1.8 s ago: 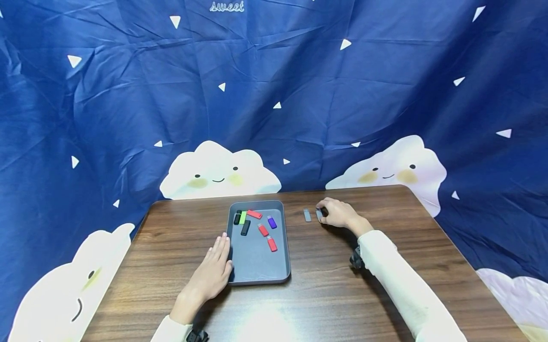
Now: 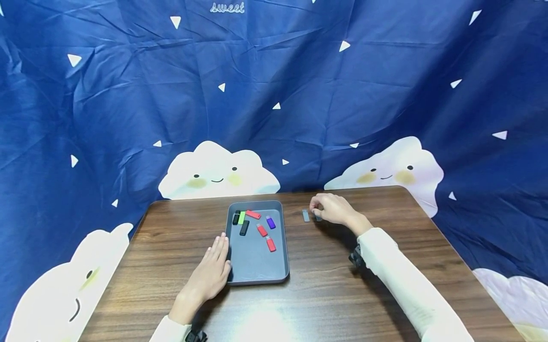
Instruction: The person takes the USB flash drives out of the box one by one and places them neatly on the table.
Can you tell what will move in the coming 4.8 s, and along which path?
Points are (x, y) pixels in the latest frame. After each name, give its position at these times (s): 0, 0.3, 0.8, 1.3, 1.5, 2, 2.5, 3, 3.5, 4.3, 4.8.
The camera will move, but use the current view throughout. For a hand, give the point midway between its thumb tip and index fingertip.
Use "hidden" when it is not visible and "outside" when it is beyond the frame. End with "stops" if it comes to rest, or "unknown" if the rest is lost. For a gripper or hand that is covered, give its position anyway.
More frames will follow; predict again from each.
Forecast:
right hand: (318, 211) (314, 210) (308, 209) (302, 209) (300, 209) (293, 206) (287, 204) (281, 205) (277, 209) (273, 214) (273, 217)

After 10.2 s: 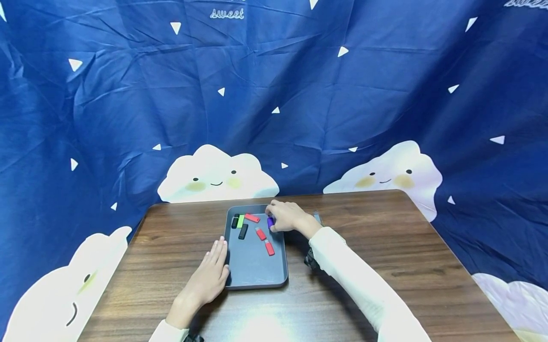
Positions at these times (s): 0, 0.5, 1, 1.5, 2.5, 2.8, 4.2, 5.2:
purple USB flash drive: (271, 222) (273, 224) (276, 223) (281, 222) (290, 221) (292, 221) (304, 219) (318, 218)
right hand: (275, 221) (277, 222) (280, 221) (285, 221) (294, 220) (297, 220) (310, 218) (323, 217)

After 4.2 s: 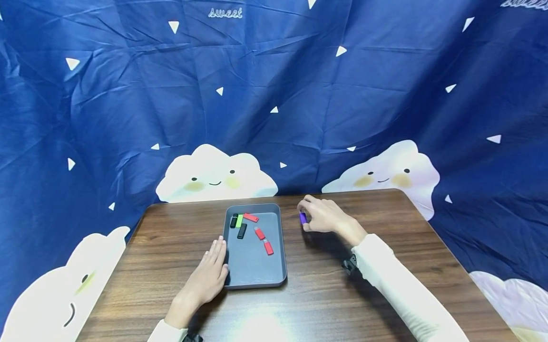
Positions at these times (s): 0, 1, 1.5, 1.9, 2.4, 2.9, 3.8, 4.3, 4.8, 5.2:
purple USB flash drive: (303, 219) (316, 217) (321, 217) (326, 215) stops
right hand: (308, 218) (322, 217) (327, 216) (331, 215) (333, 215) (334, 215) (333, 216) (333, 216) (331, 213) (328, 212)

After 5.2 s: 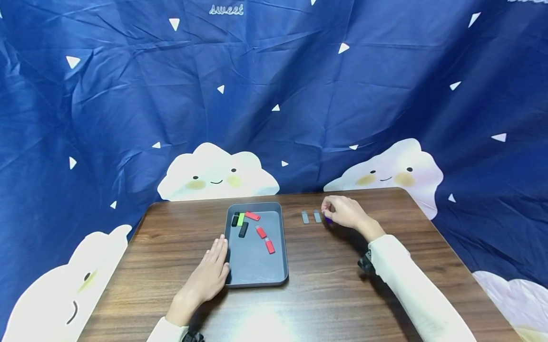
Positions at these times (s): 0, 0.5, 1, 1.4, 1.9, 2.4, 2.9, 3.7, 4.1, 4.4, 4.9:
right hand: (330, 211) (321, 210) (309, 211) (301, 211) (291, 212) (283, 215) (274, 218) (269, 220) (267, 223) (267, 225) (263, 229)

